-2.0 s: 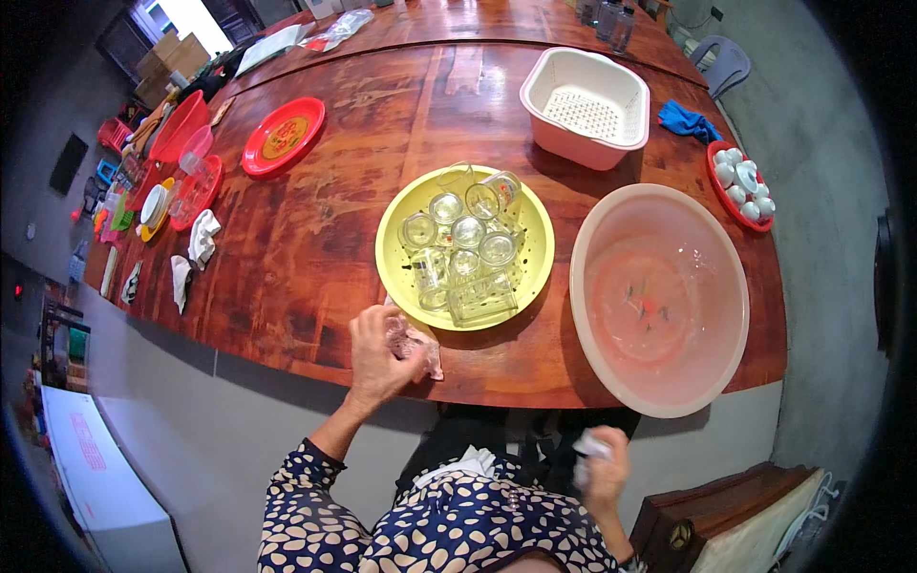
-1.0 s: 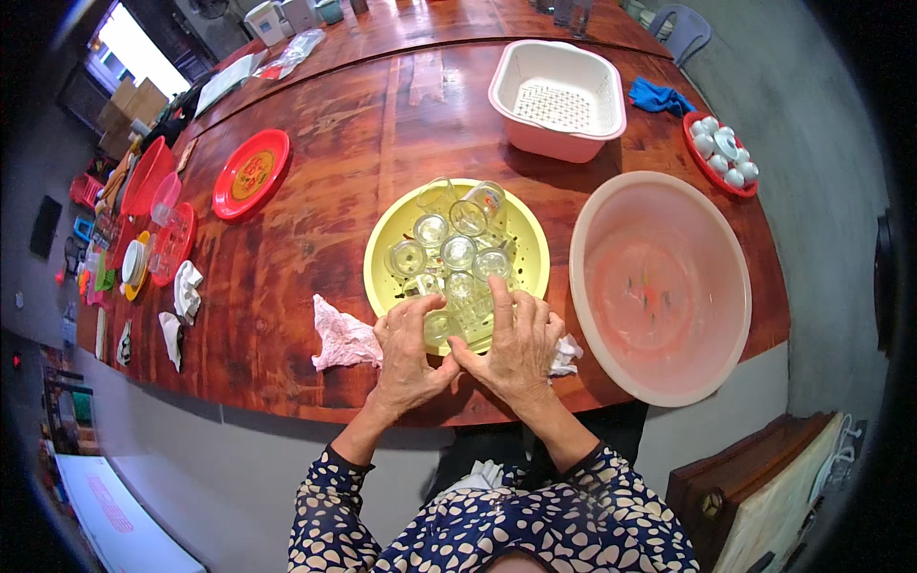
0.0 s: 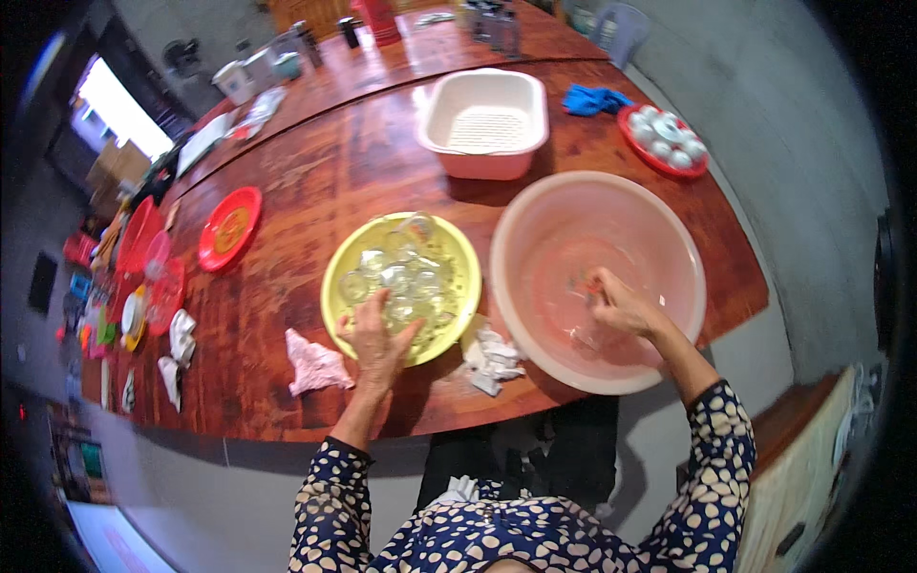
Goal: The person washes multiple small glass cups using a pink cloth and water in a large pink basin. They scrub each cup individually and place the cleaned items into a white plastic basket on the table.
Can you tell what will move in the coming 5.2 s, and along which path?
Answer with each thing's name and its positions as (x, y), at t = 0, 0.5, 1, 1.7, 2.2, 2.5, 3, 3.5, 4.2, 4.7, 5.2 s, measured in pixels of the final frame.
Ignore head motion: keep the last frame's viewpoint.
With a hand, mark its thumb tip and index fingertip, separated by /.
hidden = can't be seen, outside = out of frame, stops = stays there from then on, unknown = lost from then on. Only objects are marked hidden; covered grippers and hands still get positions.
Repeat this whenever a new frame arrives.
clear glass with printed logo: (411, 235) (411, 235) (420, 216) (599, 262) (627, 282) (614, 270) (614, 270) (614, 270) (614, 270) hidden hidden
clear glass cup: (398, 311) (405, 320) (401, 330) (564, 290) (580, 292) (577, 290) stops
clear glass cup: (426, 284) (426, 284) (426, 284) (426, 284) (426, 284) (426, 284) (413, 284) (610, 199) (610, 238) (631, 246) hidden
clear glass cup: (397, 276) (397, 276) (397, 276) (397, 276) (397, 276) (397, 276) (397, 269) (431, 232) (562, 249) (587, 246) hidden
left hand: (420, 324)/(386, 292) (429, 336)/(400, 301) (426, 345)/(399, 310) (570, 280)/(555, 256) (574, 289)/(565, 247) (383, 297)/(377, 248) (402, 309)/(401, 275) (415, 236)/(409, 231) (562, 256)/(534, 243) (572, 261)/(558, 232) (411, 264)/(384, 222)
right hand: (597, 303)/(587, 282) (468, 241)/(431, 216) (432, 232)/(410, 190) (617, 270)/(605, 232) (620, 262)/(609, 218) (476, 274)/(456, 235) (428, 311)/(429, 288) (630, 210)/(627, 185) (617, 243)/(625, 226) (632, 252)/(638, 232) (423, 289)/(435, 246)

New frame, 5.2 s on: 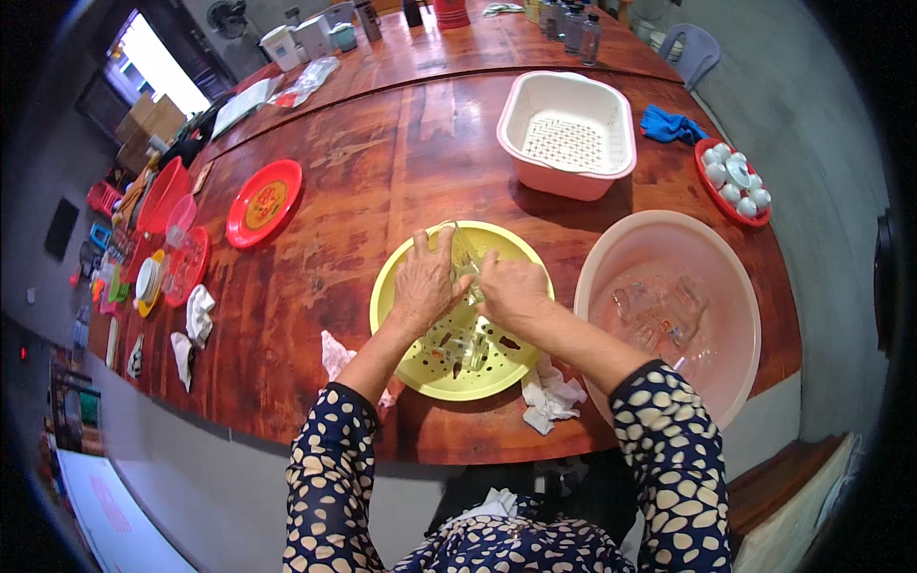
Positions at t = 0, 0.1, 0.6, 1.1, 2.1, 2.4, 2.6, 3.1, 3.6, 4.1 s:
clear glass cup: (476, 281) (473, 281) (569, 240) (691, 326) hidden hidden hidden hidden hidden hidden
clear glass cup: (444, 261) (446, 260) (451, 259) (442, 236) (644, 303) (637, 286) (655, 287) hidden hidden hidden
clear glass cup: hidden hidden hidden (419, 291) (620, 336) (615, 330) hidden hidden hidden hidden
clear glass cup: (458, 351) (458, 351) (458, 351) (458, 351) (458, 351) (458, 351) (458, 351) (458, 351) (458, 328) (453, 325)
clear glass cup: hidden hidden hidden hidden (476, 295) (476, 295) (476, 295) (455, 311) (448, 299) (458, 282)
left hand: (472, 279)/(448, 228) (481, 271)/(448, 228) (451, 281)/(434, 251) (431, 243)/(423, 222) (627, 309)/(626, 292) (618, 310)/(615, 277) (625, 314)/(623, 288) (446, 322)/(431, 286) (434, 330)/(425, 298) (408, 323)/(410, 303)
right hand: (481, 307)/(501, 262) (475, 306)/(492, 260) (570, 267)/(594, 238) (698, 343)/(713, 315) (654, 320)/(646, 288) (645, 309)/(643, 308) (651, 311)/(650, 305) (615, 312)/(613, 267) (468, 358)/(446, 302) (453, 348)/(459, 315)

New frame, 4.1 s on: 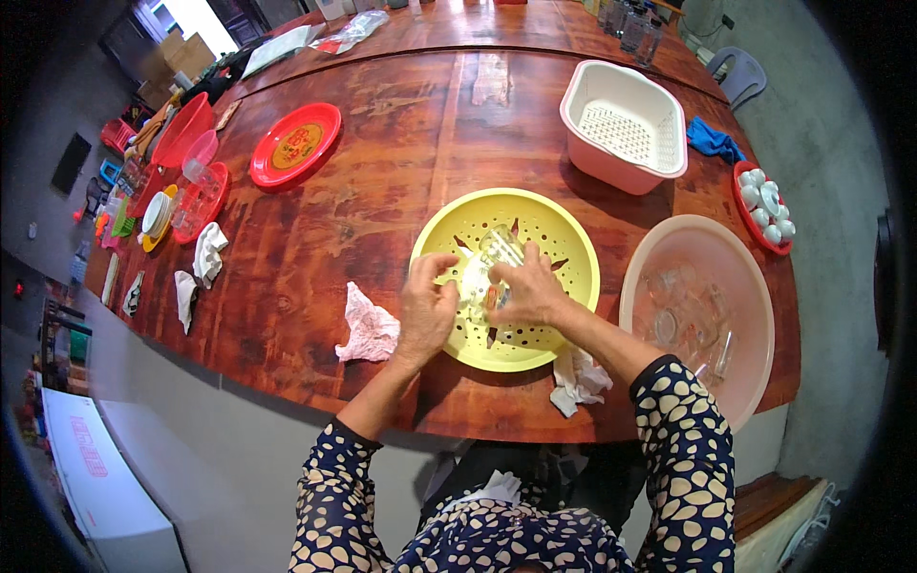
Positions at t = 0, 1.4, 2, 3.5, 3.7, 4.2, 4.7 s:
yellow colander: (504, 279) (493, 272) (489, 275) (465, 215) (490, 239) (492, 242) (481, 244)
white plastic basket with pink base: (623, 125) (623, 125) (623, 125) (546, 244) (544, 254) (539, 244) (539, 244)
clear glass cup: (490, 294) (687, 393) (667, 376) stops
clear glass cup: (503, 251) (709, 352) (706, 340) (716, 348) stops
left hand: (447, 284)/(453, 264) (447, 330)/(449, 309) (436, 323)/(445, 308) (369, 254)/(384, 238) (400, 264)/(409, 250) (405, 258)/(393, 228) (397, 255)/(375, 233)
right hand: (487, 318)/(496, 285) (674, 416)/(692, 372) (651, 402)/(681, 358) (494, 351)/(502, 337) (495, 395)/(503, 377) (659, 416)/(670, 404) (727, 392)/(732, 381)

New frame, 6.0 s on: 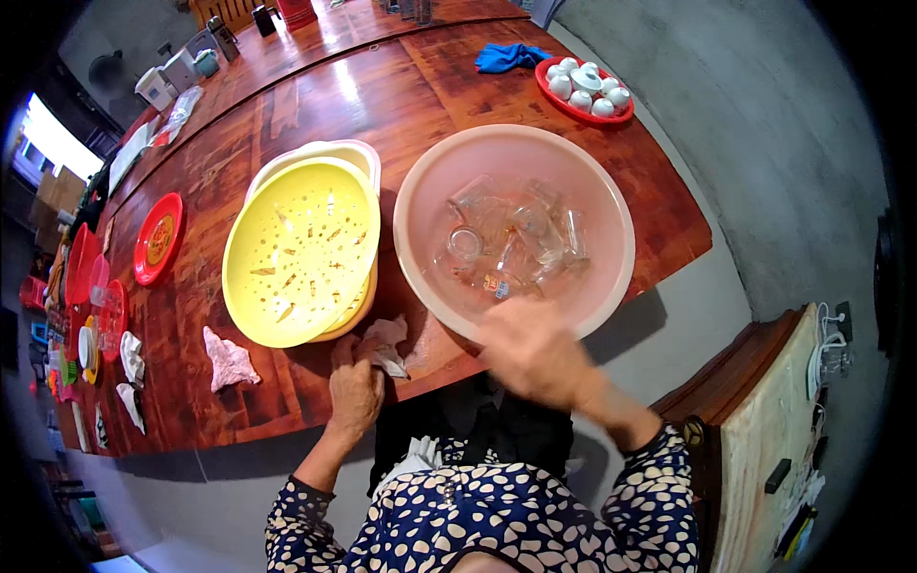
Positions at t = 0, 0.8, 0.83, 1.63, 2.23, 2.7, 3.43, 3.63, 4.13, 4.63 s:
pink cloth: (228, 360) (220, 356) (218, 364) (561, 276) (545, 306) (541, 303) (523, 317) (563, 243) (534, 198) (500, 190)
clear glass cup: (464, 245) (464, 245) (464, 245) (464, 245) (464, 245) (464, 245) (492, 239) (491, 233) (511, 237) (504, 231)
left hand: (378, 372)/(371, 351) (236, 359)/(236, 353) (232, 362)/(231, 354) (485, 306)/(490, 287) (497, 299)/(491, 291) (488, 303)/(488, 282) (496, 229)/(481, 231) (478, 210)/(494, 227) (487, 205)/(521, 214) (486, 203)/(508, 202)
right hand: (497, 350)/(498, 337) (566, 307)/(574, 306) (566, 307)/(574, 306) (577, 283)/(576, 281) (559, 301)/(558, 298) (555, 294)/(556, 291) (511, 317)/(515, 311) (538, 270)/(533, 253) (529, 220)/(523, 201) (514, 202)/(503, 185)

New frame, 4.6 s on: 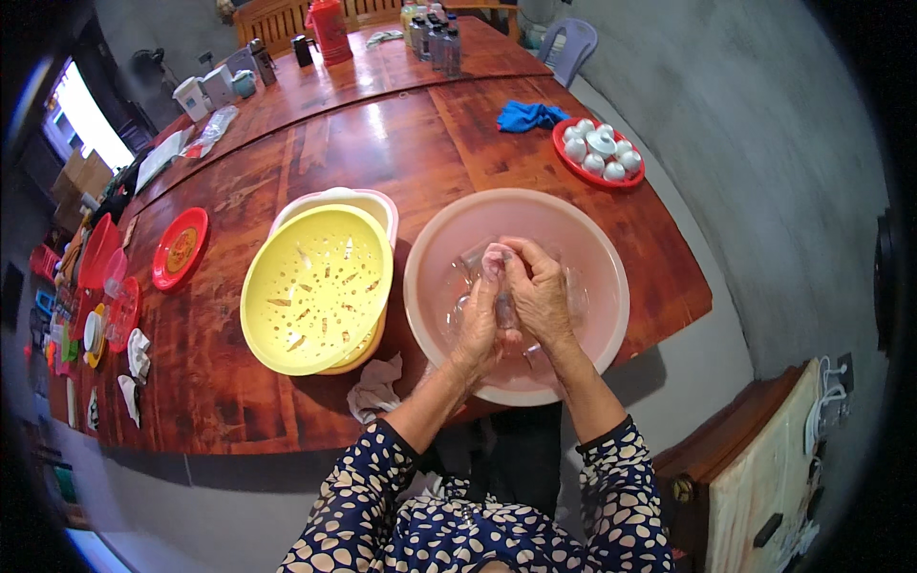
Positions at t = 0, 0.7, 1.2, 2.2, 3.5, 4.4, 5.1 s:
pink cloth: (496, 258) (503, 267) hidden hidden (535, 280) (484, 361) (519, 276)
clear glass cup: (502, 291) (496, 293) (471, 277) (489, 281) (513, 289) (480, 266) (490, 284)
left hand: (487, 265)/(508, 263) (474, 264)/(502, 261) (448, 260)/(474, 261) (473, 265)/(491, 263) (494, 264)/(506, 265) (476, 247)/(467, 243) (474, 260)/(493, 262)
right hand: (512, 265)/(504, 248) (517, 277)/(509, 260) (490, 372)/(494, 367) (501, 261)/(497, 242) (534, 304)/(535, 263) (495, 360)/(494, 345) (524, 289)/(523, 273)

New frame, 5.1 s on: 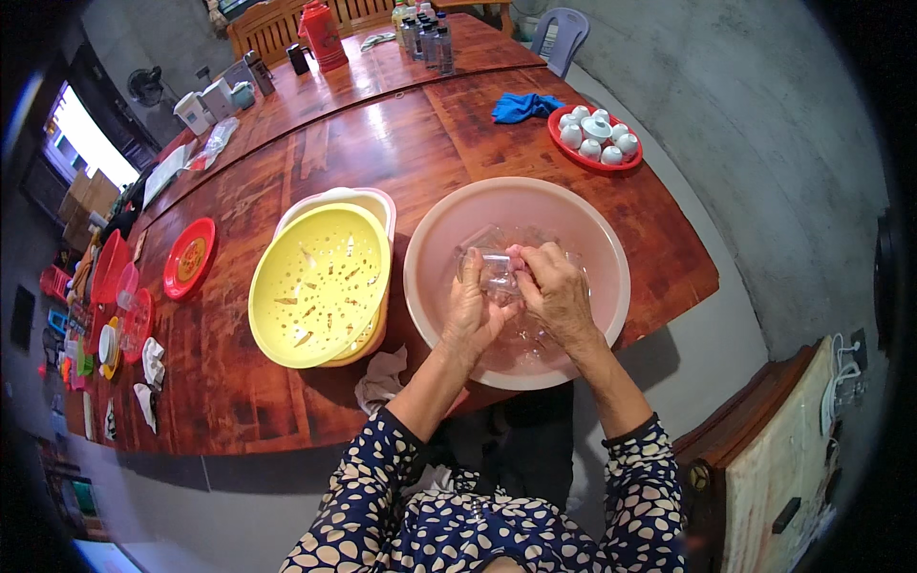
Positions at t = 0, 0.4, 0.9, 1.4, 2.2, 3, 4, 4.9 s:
pink cloth: (517, 261) (513, 288) (517, 282) (525, 281) hidden (522, 266) (525, 293) (524, 243)
clear glass cup: (491, 271) (497, 271) (501, 271) (503, 269) (485, 261) (501, 275) (498, 289) (510, 283)
left hand: (473, 248)/(493, 249) (482, 251)/(482, 248) (509, 259)/(491, 251) (513, 260)/(495, 251) (483, 257)/(461, 247) (497, 267)/(488, 254) (457, 254)/(492, 251) (499, 267)/(505, 263)
right hand: (523, 273)/(521, 257) (525, 294)/(514, 287) (517, 290)/(506, 270) (536, 278)/(523, 276) (508, 357)/(516, 351) (527, 256)/(518, 248) (524, 297)/(523, 279) (527, 244)/(517, 236)

